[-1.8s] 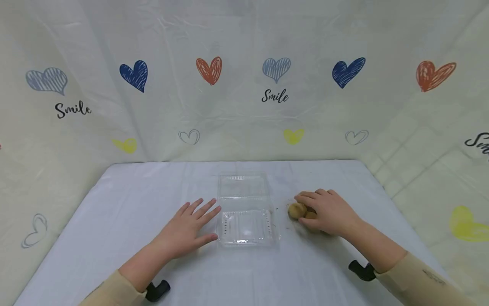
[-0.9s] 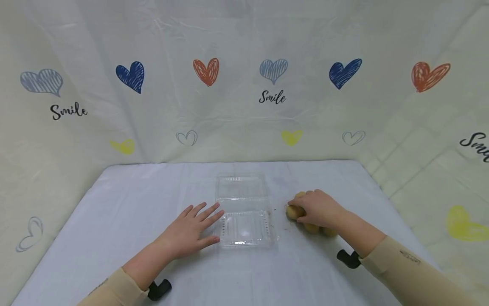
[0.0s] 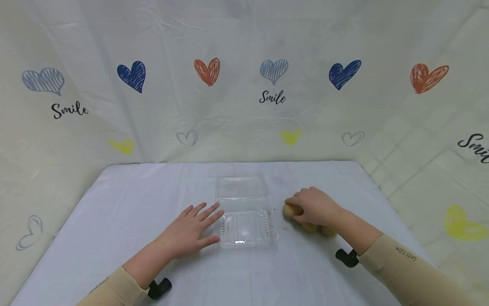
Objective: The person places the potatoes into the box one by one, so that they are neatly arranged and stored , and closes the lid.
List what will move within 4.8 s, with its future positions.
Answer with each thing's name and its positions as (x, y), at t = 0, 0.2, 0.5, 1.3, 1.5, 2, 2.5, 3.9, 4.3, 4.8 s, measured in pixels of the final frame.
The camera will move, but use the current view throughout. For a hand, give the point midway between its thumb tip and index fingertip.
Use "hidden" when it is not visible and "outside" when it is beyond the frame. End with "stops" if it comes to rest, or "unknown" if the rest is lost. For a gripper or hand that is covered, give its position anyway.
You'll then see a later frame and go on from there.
small yellow potato: (293, 210) (293, 208) (294, 205) (279, 201) (269, 204) (252, 220) (250, 225) (228, 234) stops
right hand: (298, 212) (299, 210) (301, 207) (284, 204) (275, 207) (258, 224) (255, 229) (237, 236) (236, 234) (240, 228)

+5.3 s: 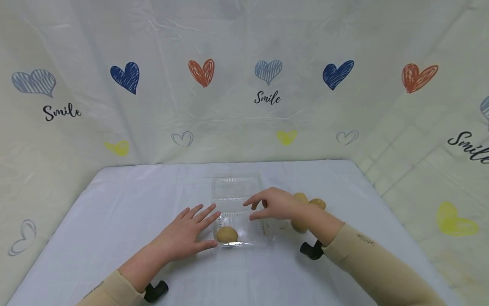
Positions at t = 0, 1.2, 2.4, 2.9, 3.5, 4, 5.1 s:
oblong yellow potato: (300, 198) (300, 198) (299, 201) (296, 199) (292, 193) (270, 203) (254, 229)
right hand: (254, 215) (303, 196) (301, 199) (299, 197) (295, 192) (272, 205) (257, 231)

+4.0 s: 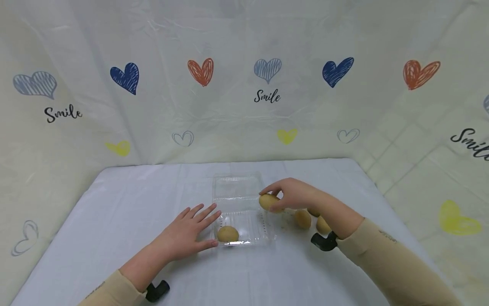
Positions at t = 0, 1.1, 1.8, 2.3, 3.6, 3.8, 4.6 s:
oblong yellow potato: (270, 202) (253, 229) (252, 233) stops
right hand: (272, 204) (257, 230) (258, 234) (258, 231) (261, 222) (268, 217) (306, 211)

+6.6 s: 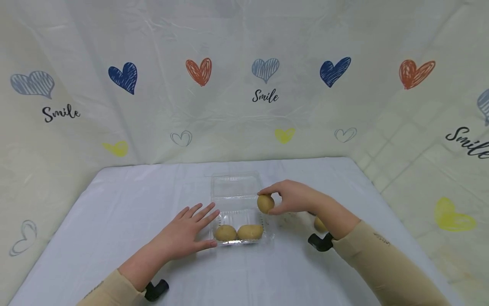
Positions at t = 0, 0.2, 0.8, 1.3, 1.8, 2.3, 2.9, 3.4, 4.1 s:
round yellow potato: (265, 203) (261, 205) (258, 215) stops
right hand: (270, 205) (266, 207) (262, 218) (262, 217) (265, 216) (273, 208) (300, 202) (318, 201) (317, 207)

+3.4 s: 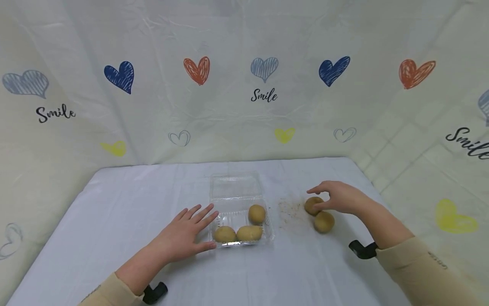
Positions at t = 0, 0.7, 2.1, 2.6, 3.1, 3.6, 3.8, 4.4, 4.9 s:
brownish round potato: (314, 206) (313, 205) (299, 197) (275, 196) (252, 203) (242, 215) stops
right hand: (318, 202) (317, 207) (302, 198) (278, 197) (255, 206) (244, 218) stops

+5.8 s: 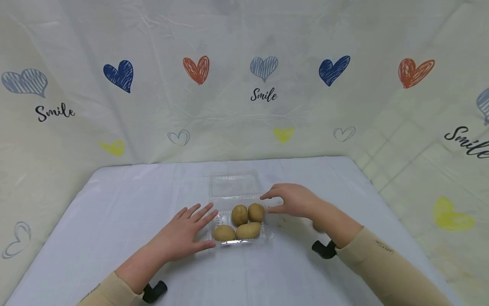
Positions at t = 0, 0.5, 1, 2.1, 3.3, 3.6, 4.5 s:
plump yellow potato: (324, 219) (324, 219) (324, 219) (320, 220) (261, 202) (242, 207) (227, 211)
right hand: (272, 207) (304, 212) (326, 222) (325, 223) (265, 205) (246, 208) (232, 213)

